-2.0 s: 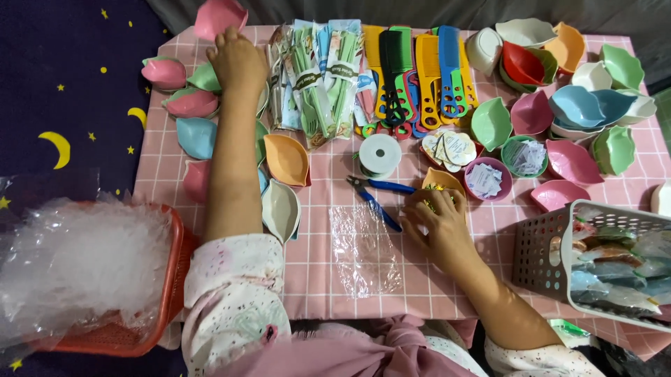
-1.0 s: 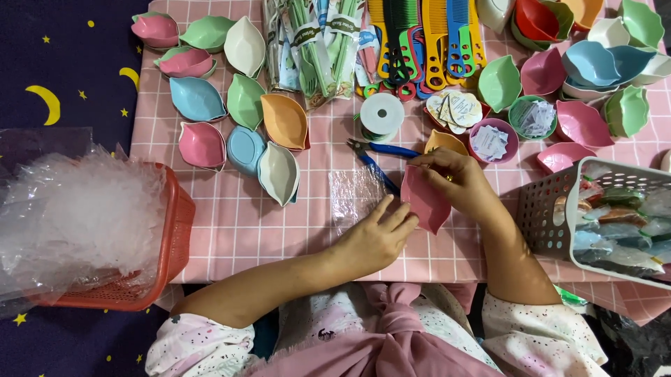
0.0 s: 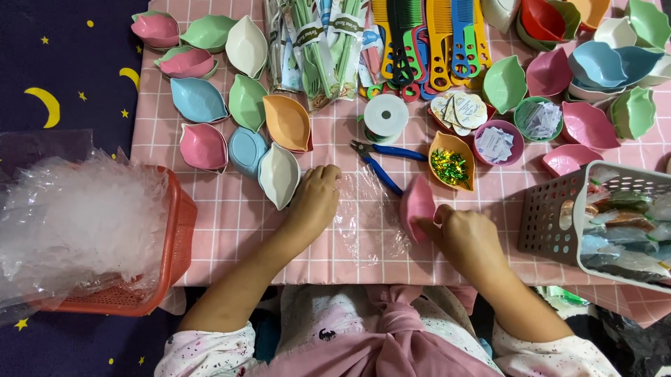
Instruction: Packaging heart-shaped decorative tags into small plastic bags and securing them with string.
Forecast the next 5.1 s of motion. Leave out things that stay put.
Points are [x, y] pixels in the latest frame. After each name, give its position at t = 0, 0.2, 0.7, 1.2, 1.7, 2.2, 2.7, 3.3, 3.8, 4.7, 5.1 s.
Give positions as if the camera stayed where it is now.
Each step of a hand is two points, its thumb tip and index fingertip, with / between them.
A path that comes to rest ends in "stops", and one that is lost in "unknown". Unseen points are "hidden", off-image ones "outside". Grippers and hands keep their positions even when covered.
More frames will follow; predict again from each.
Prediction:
pink leaf-shaped dish: [417, 208] [415, 210] [459, 160] [420, 130] [400, 162] [396, 166] [370, 194] [376, 187] [375, 193] [366, 178] [366, 178]
small clear plastic bag: [369, 217] [367, 219] [369, 222] [376, 215] [359, 216] [378, 201] [370, 206] [371, 200] [376, 199] [368, 174] [368, 172]
left hand: [336, 192]/[339, 177] [337, 187]/[339, 182] [359, 179]/[365, 181] [382, 183]/[390, 180] [376, 166]/[379, 162] [377, 180]/[386, 164] [369, 171]/[378, 159] [365, 158]/[377, 142] [366, 154]/[399, 179] [349, 137]/[374, 145] [349, 138]/[377, 145]
right hand: [419, 226]/[440, 230] [429, 231]/[441, 232] [497, 150]/[490, 136] [456, 105]/[442, 99] [418, 132]/[409, 124] [415, 138]/[410, 135] [380, 187]/[385, 162] [396, 157]/[393, 153] [410, 149]/[410, 145] [453, 117]/[486, 108] [465, 110]/[475, 112]

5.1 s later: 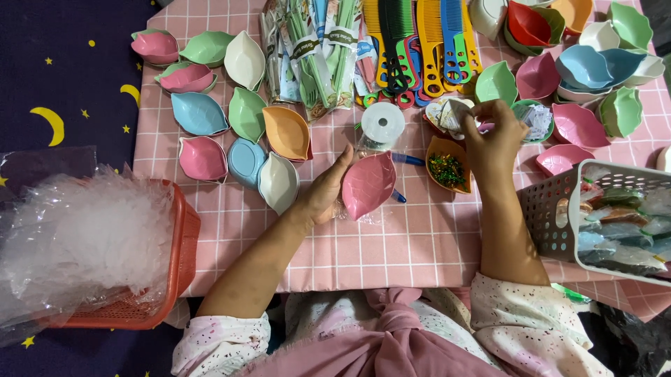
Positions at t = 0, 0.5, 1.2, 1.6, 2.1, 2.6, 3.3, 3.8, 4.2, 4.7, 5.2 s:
pink leaf-shaped dish: [368, 184] [382, 202] [378, 198] [376, 184] [374, 192] [371, 230] [381, 229] [382, 230] [381, 231] [381, 227] [377, 225]
small clear plastic bag: [370, 178] [383, 195] [379, 194] [377, 179] [375, 186] [371, 225] [381, 223] [380, 224] [379, 224] [382, 222] [376, 219]
heart-shaped paper tag: [458, 115] [411, 146] [379, 200] [375, 190] [373, 198] [362, 230] [374, 228] [373, 230] [373, 231] [373, 231] [368, 226]
left hand: [350, 145]/[377, 151] [371, 188]/[377, 177] [370, 175]/[383, 170] [368, 158]/[386, 145] [363, 157]/[381, 152] [390, 193]/[399, 203] [394, 197]/[398, 197] [388, 192]/[393, 191] [389, 196]/[395, 196] [391, 196]/[392, 197] [379, 186]/[391, 194]
right hand: [462, 115]/[471, 117] [421, 146]/[427, 129] [407, 179]/[405, 177] [414, 157]/[408, 146] [404, 152]/[405, 157] [398, 192]/[390, 169] [395, 186]/[393, 192] [401, 202]/[393, 194] [400, 204]/[394, 198] [395, 194]/[388, 190] [401, 188]/[393, 186]

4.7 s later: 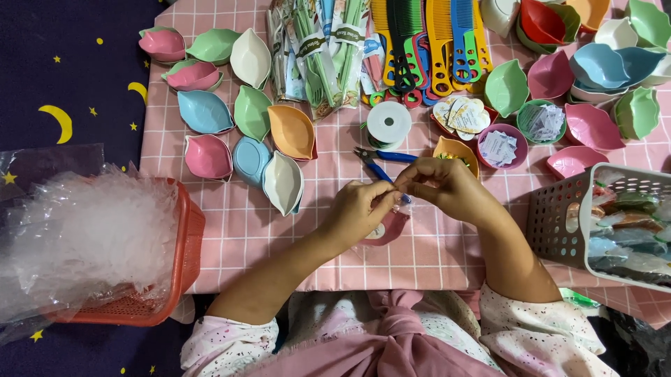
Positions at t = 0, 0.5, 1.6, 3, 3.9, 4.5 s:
pink leaf-shaped dish: [384, 227] [380, 225] [386, 220] [379, 200] [393, 212] [375, 226]
small clear plastic bag: [385, 222] [379, 219] [386, 216] [379, 196] [392, 209] [374, 223]
heart-shaped paper tag: [375, 231] [370, 226] [381, 222] hidden [389, 222] [360, 239]
left hand: [395, 196]/[396, 197] [383, 185]/[395, 194] [390, 189]/[399, 188] [370, 172]/[369, 171] [388, 182]/[391, 171] [391, 194]/[396, 182]
right hand: [398, 194]/[392, 190] [404, 188]/[397, 186] [405, 196]/[401, 191] [380, 184]/[399, 146] [386, 185]/[390, 171] [393, 194]/[387, 180]

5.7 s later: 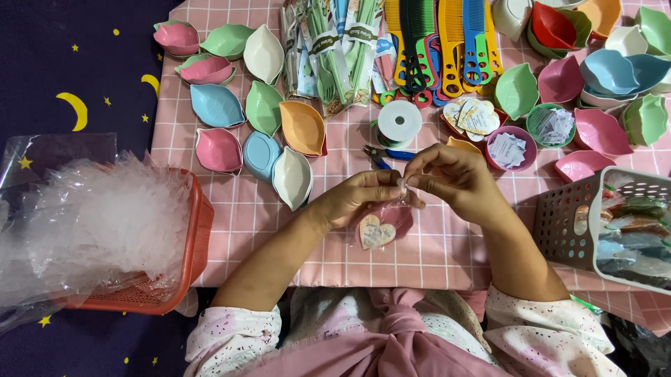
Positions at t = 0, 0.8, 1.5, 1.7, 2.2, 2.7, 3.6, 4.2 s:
pink leaf-shaped dish: [385, 223] [380, 221] [383, 196] [375, 197] [364, 188] [363, 188] [381, 200] [396, 213]
small clear plastic bag: [384, 219] [380, 219] [383, 193] [375, 194] [364, 185] [363, 185] [381, 197] [396, 210]
heart-shaped paper tag: [375, 232] [371, 234] [383, 206] [376, 213] [368, 203] [365, 203] [380, 214] [399, 221]
gold twist tie: hidden hidden hidden hidden hidden hidden [456, 155] [384, 187]
left hand: [407, 194]/[410, 193] [400, 186]/[410, 188] [372, 162]/[381, 161] [365, 157]/[374, 161] [352, 138]/[362, 144] [363, 142]/[369, 151] [382, 161]/[391, 164] [389, 174]/[396, 179]
right hand: [405, 187]/[404, 172] [408, 180]/[403, 178] [520, 111]/[515, 109] [523, 115]/[511, 109] [467, 160]/[467, 161] [459, 166]/[464, 161] [461, 158]/[458, 154] [395, 189]/[390, 188]

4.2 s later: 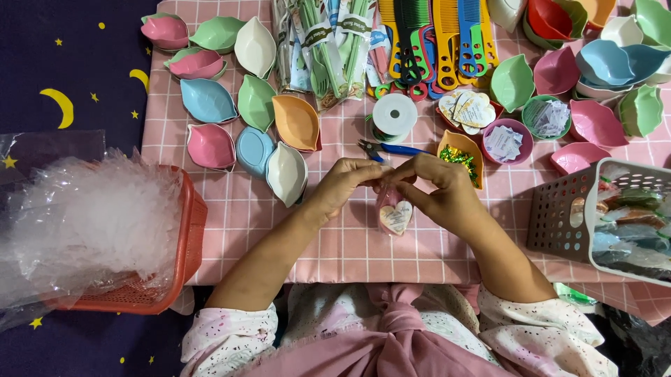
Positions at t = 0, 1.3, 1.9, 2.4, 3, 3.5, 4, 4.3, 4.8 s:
pink leaf-shaped dish: [392, 208] [394, 206] [389, 199] [386, 199] [379, 191] [385, 185] [393, 194] stops
small clear plastic bag: [392, 205] [394, 203] [389, 195] [386, 195] [379, 187] [385, 183] [392, 193] stops
heart-shaped paper tag: [395, 217] [393, 219] [389, 211] [385, 212] [373, 201] [379, 193] [386, 205] [390, 201] [388, 207]
gold twist tie: [380, 182] [397, 169] [390, 164] [394, 173] [389, 165] [392, 162] hidden hidden hidden
left hand: [385, 169]/[392, 174] [394, 169]/[398, 157] [386, 164]/[373, 155] [391, 171]/[385, 161] [384, 165]/[385, 161] [391, 168]/[392, 158] [397, 177]/[395, 168] [403, 173]/[401, 166] [404, 179]/[399, 176]
right hand: [392, 184]/[386, 183] [402, 170]/[400, 169] [398, 170]/[395, 166] [396, 174]/[394, 175] [394, 170]/[394, 171] [397, 163]/[393, 164] [396, 165]/[392, 160] [400, 167]/[403, 150] [400, 166]/[394, 160]

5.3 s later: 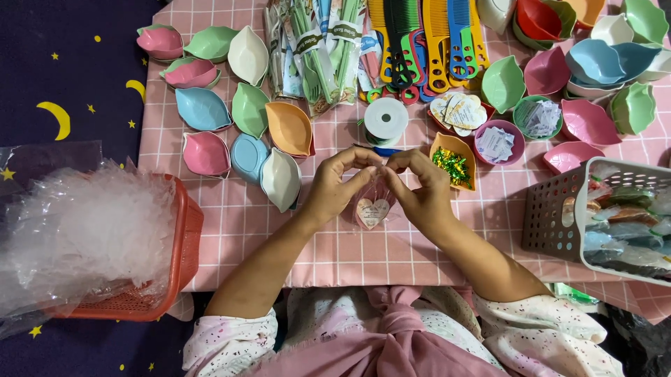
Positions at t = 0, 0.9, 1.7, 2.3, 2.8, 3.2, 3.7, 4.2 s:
pink leaf-shaped dish: [372, 202] [367, 193] [374, 182] [385, 197] [387, 186] [375, 177] [388, 165] [392, 194]
small clear plastic bag: [372, 199] [365, 193] [373, 180] [385, 196] [385, 185] [374, 175] [387, 163] [391, 192]
heart-shaped paper tag: [372, 212] [355, 209] [377, 192] [377, 190] [376, 188] [376, 187] [389, 176] [386, 207]
gold twist tie: [379, 169] [376, 166] [367, 153] [375, 162] [375, 160] [359, 147] [378, 137] [396, 158]
left hand: [376, 168]/[382, 158] [368, 157]/[373, 154] [362, 155]/[357, 151] [378, 163]/[374, 160] [373, 158]/[369, 153] [347, 137]/[348, 133] [373, 136]/[372, 133] [397, 163]/[396, 154]
right hand: [382, 168]/[387, 172] [386, 165]/[385, 166] [358, 195]/[378, 158] [372, 176]/[380, 176] [369, 171]/[376, 165] [356, 191]/[372, 146] [364, 184]/[399, 131] [396, 154]/[395, 154]

